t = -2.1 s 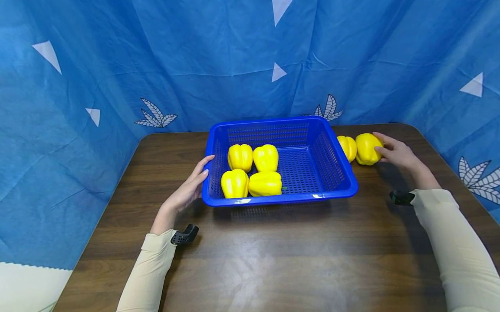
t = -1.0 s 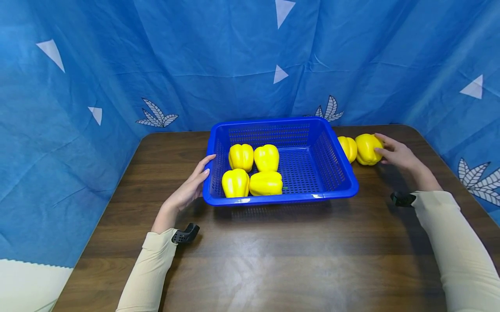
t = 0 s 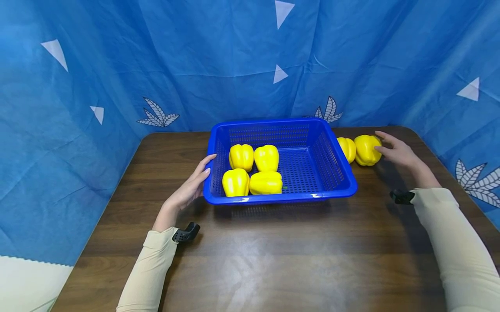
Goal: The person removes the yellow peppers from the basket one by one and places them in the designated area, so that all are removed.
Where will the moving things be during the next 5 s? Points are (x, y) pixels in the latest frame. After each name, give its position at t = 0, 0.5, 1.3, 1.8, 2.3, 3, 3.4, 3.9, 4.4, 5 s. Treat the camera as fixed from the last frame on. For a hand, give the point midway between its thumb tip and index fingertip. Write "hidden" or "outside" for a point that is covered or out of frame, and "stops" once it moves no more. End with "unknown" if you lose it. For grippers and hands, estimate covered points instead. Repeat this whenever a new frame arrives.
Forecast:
right hand: (378, 137) (368, 139) (369, 142) (370, 140) (374, 135) (365, 127) (353, 124) (342, 120) (325, 116) (300, 120)

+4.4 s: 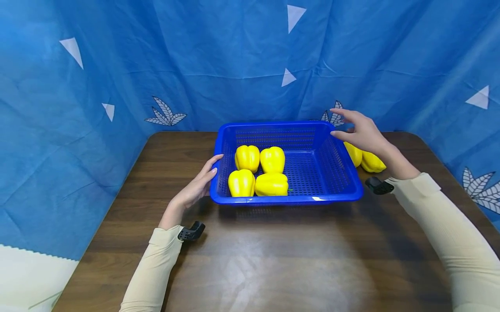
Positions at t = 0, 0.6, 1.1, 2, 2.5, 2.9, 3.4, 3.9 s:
right hand: (333, 120) (307, 122) (292, 135) (275, 155) (273, 161) stops

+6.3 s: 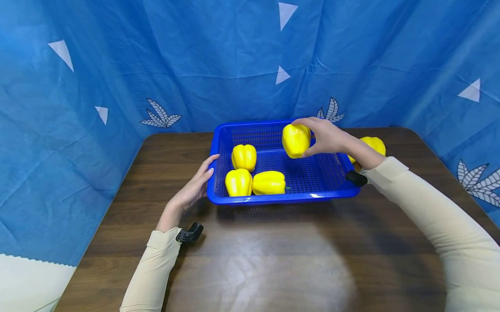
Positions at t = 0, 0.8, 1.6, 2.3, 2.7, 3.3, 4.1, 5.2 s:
yellow bell pepper: (296, 140) (311, 132) (334, 126) (353, 123) (361, 125) (374, 129) (388, 132) (408, 143)
right hand: (299, 140) (314, 131) (339, 124) (359, 122) (368, 125) (380, 128) (393, 131) (416, 142)

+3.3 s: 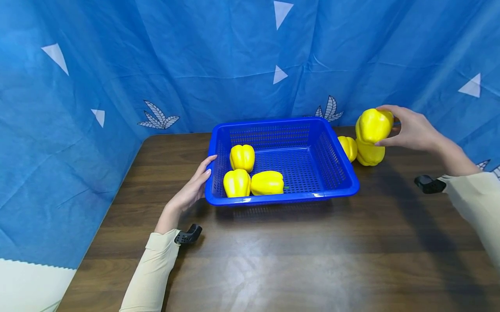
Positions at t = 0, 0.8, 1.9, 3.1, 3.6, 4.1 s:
yellow bell pepper: (373, 127) (387, 130) (408, 140) (402, 153) stops
right hand: (379, 125) (393, 129) (416, 139) (408, 153) stops

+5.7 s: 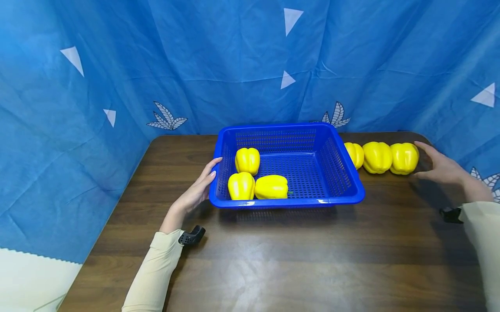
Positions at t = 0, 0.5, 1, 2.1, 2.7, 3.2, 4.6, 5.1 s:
right hand: (418, 158) (419, 153) (412, 147) (384, 139) (368, 138) (349, 138) (308, 155) (296, 159)

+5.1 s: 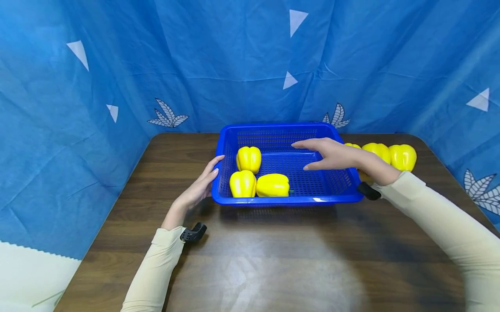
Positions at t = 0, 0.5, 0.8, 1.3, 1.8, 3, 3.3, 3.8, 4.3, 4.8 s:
yellow bell pepper: (273, 186) (273, 186) (273, 186) (272, 186) (274, 185) (284, 179) (287, 177) (290, 175) (291, 172) (294, 170)
right hand: (298, 159) (284, 167) (278, 175) (273, 183) (275, 185) (278, 182) (282, 178) (286, 178) (288, 175) (291, 174)

